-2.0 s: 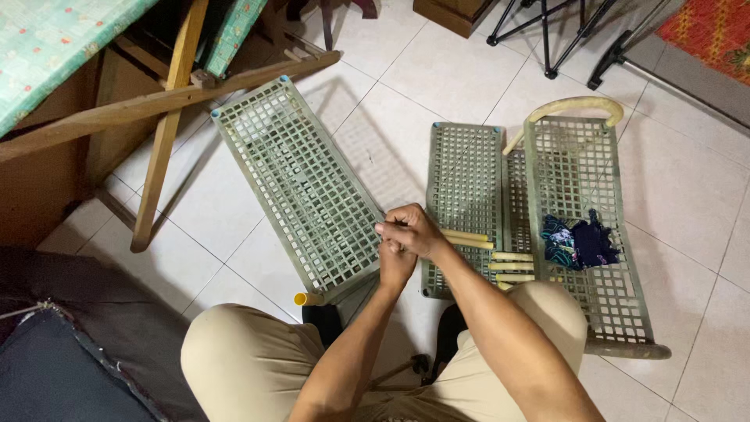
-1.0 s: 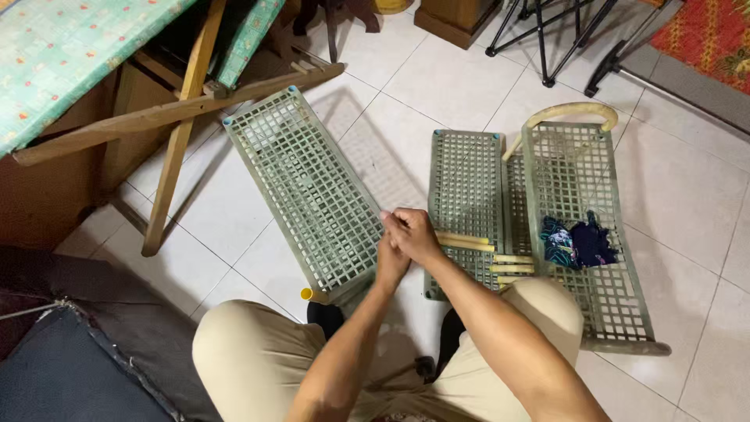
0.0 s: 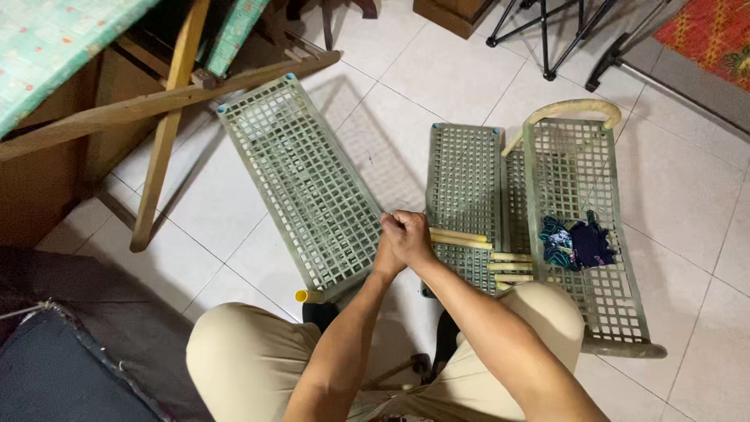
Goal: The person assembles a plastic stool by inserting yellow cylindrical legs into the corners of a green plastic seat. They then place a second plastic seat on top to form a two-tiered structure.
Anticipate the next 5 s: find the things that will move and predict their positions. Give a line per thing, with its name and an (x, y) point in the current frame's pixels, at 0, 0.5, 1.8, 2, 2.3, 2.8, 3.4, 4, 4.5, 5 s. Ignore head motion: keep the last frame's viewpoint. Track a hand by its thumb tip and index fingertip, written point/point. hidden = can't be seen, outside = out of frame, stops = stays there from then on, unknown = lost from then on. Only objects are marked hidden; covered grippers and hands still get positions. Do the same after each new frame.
left hand: (419, 236)/(411, 230) (414, 238)/(410, 233) (415, 246)/(412, 238) (416, 253)/(417, 244) (421, 238)/(418, 226) (411, 232)/(408, 229) (413, 250)/(415, 248) (413, 235)/(409, 233) (416, 244)/(413, 239) (419, 238)/(420, 235)
right hand: (384, 216)/(398, 232) (375, 224)/(397, 236) (381, 236)/(405, 241) (387, 244)/(401, 248) (386, 215)/(401, 232) (389, 220)/(403, 235) (388, 238)/(403, 244) (386, 223)/(405, 235) (388, 236)/(404, 242) (389, 220)/(405, 234)

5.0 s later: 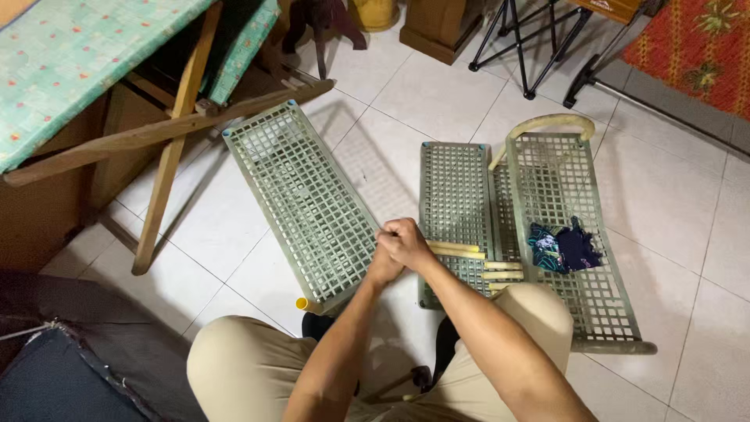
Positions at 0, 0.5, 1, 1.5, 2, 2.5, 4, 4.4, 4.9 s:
green plastic lattice rack: (305, 203) (306, 203) (304, 200) (307, 204) (305, 206) (310, 204) (338, 188) (335, 189) (342, 185)
yellow plastic tube leg: hidden hidden hidden (396, 241) (393, 242) (396, 241) (390, 253) (380, 258) (364, 262)
left hand: (411, 250)/(412, 247) (412, 250)/(408, 242) (401, 262)/(393, 246) (369, 278)/(364, 254) (301, 272)/(299, 261) (295, 265)/(292, 255) (407, 243)/(397, 252) (394, 244)/(389, 263) (379, 251)/(375, 265)
right hand: (380, 233)/(396, 245) (376, 242)/(395, 247) (379, 242)/(380, 245) (389, 251)/(383, 251) (385, 259)/(383, 249) (390, 262)/(388, 252) (396, 244)/(384, 248) (380, 266)/(376, 268) (376, 254)/(370, 265)

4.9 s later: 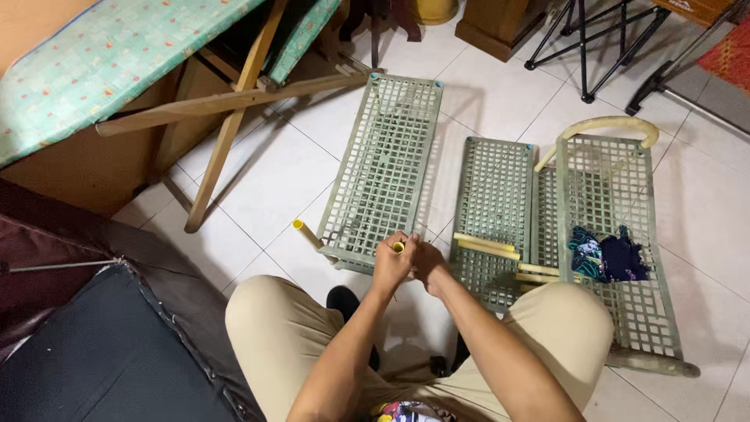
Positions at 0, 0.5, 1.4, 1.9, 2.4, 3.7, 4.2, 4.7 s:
green plastic lattice rack: (384, 170) (384, 169) (383, 168) (395, 167) (396, 166) (388, 171) (371, 180) (369, 183)
yellow plastic tube leg: (398, 247) (396, 247) (389, 256) (370, 255) (364, 256) (188, 220) stops
left hand: (415, 236)/(410, 249) (416, 239)/(409, 253) (400, 242)/(402, 258) (385, 243)/(381, 263) (377, 245)/(376, 263) (371, 241)/(387, 232) (335, 244)/(346, 241) (358, 227)/(371, 219)
right hand: (411, 241)/(404, 252) (413, 238)/(416, 230) (405, 226)/(409, 221) (398, 230)/(405, 226) (406, 223)/(412, 216) (413, 204)/(419, 199) (405, 212)/(407, 210) (426, 202)/(427, 198)

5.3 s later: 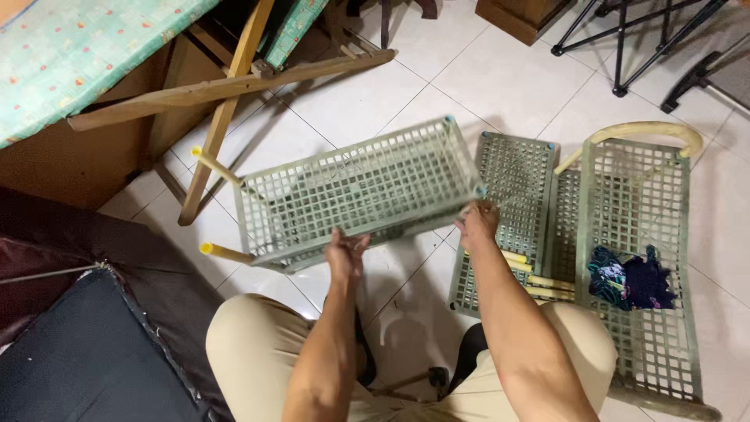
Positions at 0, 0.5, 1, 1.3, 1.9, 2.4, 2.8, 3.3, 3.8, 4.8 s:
green plastic lattice rack: (357, 191) (344, 202) (326, 201) stops
yellow plastic tube leg: (513, 265) (513, 265) (513, 265) (513, 265) (513, 265) (507, 250) (504, 252) (500, 268) (488, 269) (421, 326)
left hand: (333, 230)/(345, 227) (384, 235)/(384, 234) (365, 236)/(372, 238) (398, 259)/(396, 263) (425, 269)/(428, 248) (432, 272)/(433, 248) (432, 268)/(434, 247) (432, 270)/(435, 245) (430, 268)/(432, 244) (440, 260)/(445, 243)
right hand: (472, 201)/(477, 199) (461, 219)/(459, 223) (443, 241)/(444, 242) (443, 249)/(444, 247) (496, 258)/(496, 257) (492, 259)/(489, 250) (489, 266)/(490, 252) (488, 272)/(485, 266) (475, 265)/(481, 258) (463, 235)/(470, 217)

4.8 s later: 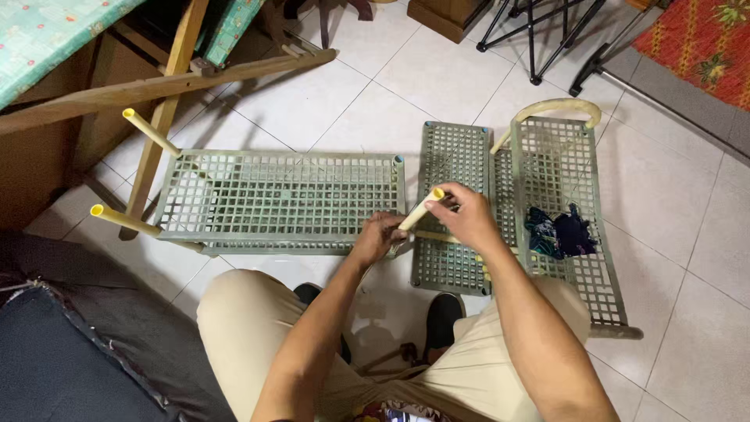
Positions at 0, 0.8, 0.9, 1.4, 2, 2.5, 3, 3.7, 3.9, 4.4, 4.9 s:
yellow plastic tube leg: (420, 211) (409, 219) (409, 218) (408, 219) (407, 222) (405, 222) hidden hidden hidden hidden hidden
left hand: (405, 236)/(408, 220) (376, 230)/(381, 215) (376, 230)/(381, 215) (374, 231)/(382, 215) (375, 230)/(381, 215) (380, 231)/(383, 212) (422, 232)/(416, 221) (425, 226)/(418, 213) (423, 228)/(422, 218) (421, 233)/(425, 229) (414, 240)/(404, 216)
right hand: (425, 203)/(430, 186) (412, 212)/(418, 200) (413, 213)/(418, 199) (410, 215)/(415, 201) (408, 220)/(416, 213) (399, 213)/(396, 198) (390, 208)/(406, 225) (404, 192)/(405, 214) (391, 202)/(402, 221) (387, 216)/(413, 228) (398, 196)/(408, 217)

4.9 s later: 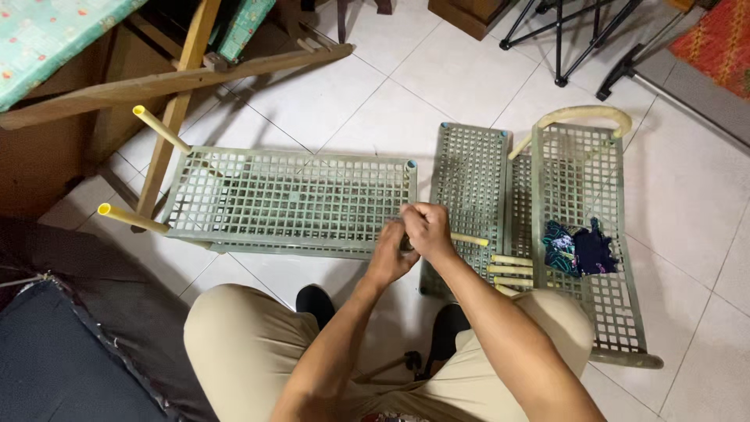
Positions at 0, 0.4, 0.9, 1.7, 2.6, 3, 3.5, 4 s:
left hand: (420, 249)/(410, 224) (400, 264)/(389, 218) (398, 257)/(391, 218) (400, 249)/(391, 218) (398, 250)/(389, 219) stops
right hand: (405, 205)/(414, 227) (404, 227)/(420, 238) (411, 217)/(420, 235) (407, 227)/(419, 240) (404, 229)/(409, 242) (393, 219)/(406, 236) (416, 249)/(421, 239) (413, 251)/(419, 240)

